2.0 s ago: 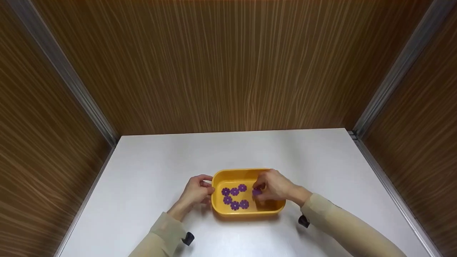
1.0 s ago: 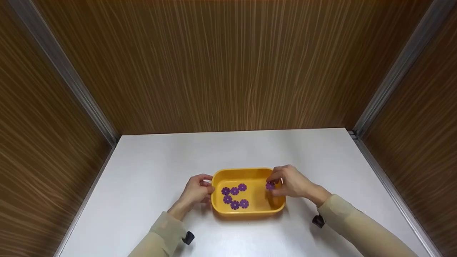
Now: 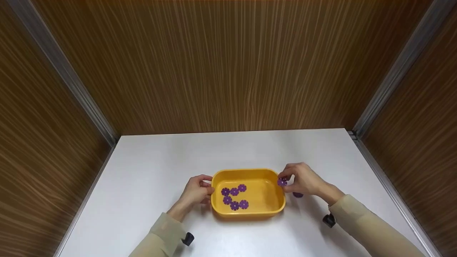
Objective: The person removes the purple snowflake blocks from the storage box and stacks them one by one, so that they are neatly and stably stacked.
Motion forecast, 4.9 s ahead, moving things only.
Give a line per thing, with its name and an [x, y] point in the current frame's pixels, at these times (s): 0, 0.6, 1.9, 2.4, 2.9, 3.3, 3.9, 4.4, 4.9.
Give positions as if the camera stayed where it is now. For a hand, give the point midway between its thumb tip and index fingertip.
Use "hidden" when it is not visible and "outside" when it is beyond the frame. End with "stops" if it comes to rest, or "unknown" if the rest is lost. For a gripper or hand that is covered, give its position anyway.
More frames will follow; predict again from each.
purple snowflake block: [282, 182] [290, 182] [297, 191] stops
right hand: [284, 182] [291, 182] [300, 192] [300, 193] [299, 191] [299, 184] [286, 182] [280, 184] [274, 186]

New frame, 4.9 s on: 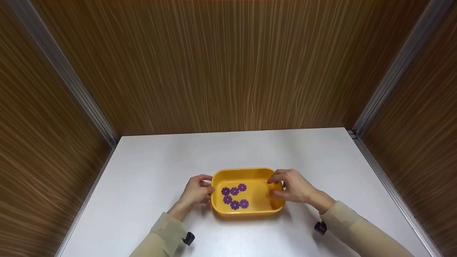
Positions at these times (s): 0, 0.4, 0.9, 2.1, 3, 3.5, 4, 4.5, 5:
purple snowflake block: [243, 203] [243, 203] [243, 203] [243, 203] [244, 204] [247, 199] [251, 196] [256, 195] [261, 191]
right hand: [273, 186] [266, 188] [257, 192] [245, 202] [246, 204] [249, 197] [252, 195] [258, 195] [263, 190]

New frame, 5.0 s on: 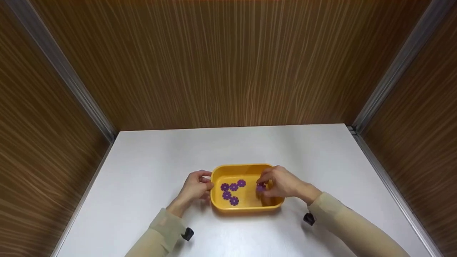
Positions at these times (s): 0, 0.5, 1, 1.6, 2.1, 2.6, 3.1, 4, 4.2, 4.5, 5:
purple snowflake block: [261, 188] [267, 184] [275, 180] [285, 177] [292, 176] [297, 180] [296, 187] stops
right hand: [263, 187] [269, 183] [277, 180] [287, 176] [293, 176] [299, 180] [300, 186] stops

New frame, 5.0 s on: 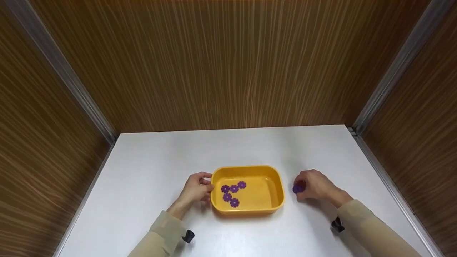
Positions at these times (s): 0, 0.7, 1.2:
right hand: [299, 190] [290, 174] [277, 176]

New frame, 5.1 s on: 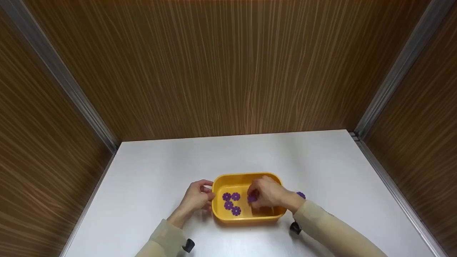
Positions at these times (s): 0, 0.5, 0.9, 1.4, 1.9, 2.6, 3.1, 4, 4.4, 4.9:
purple snowflake block: [252, 199] [259, 196] [266, 194] [275, 190] [283, 188] [297, 186] [302, 193] stops
right hand: [253, 199] [260, 197] [268, 194] [277, 191] [284, 189] [298, 186] [303, 193] stops

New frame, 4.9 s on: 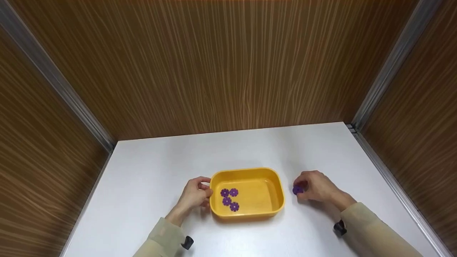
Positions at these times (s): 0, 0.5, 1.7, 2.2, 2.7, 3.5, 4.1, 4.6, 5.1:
right hand: [300, 189] [293, 184] [264, 190] [255, 192] [246, 196] [237, 203] [236, 206] [237, 207] [244, 204]

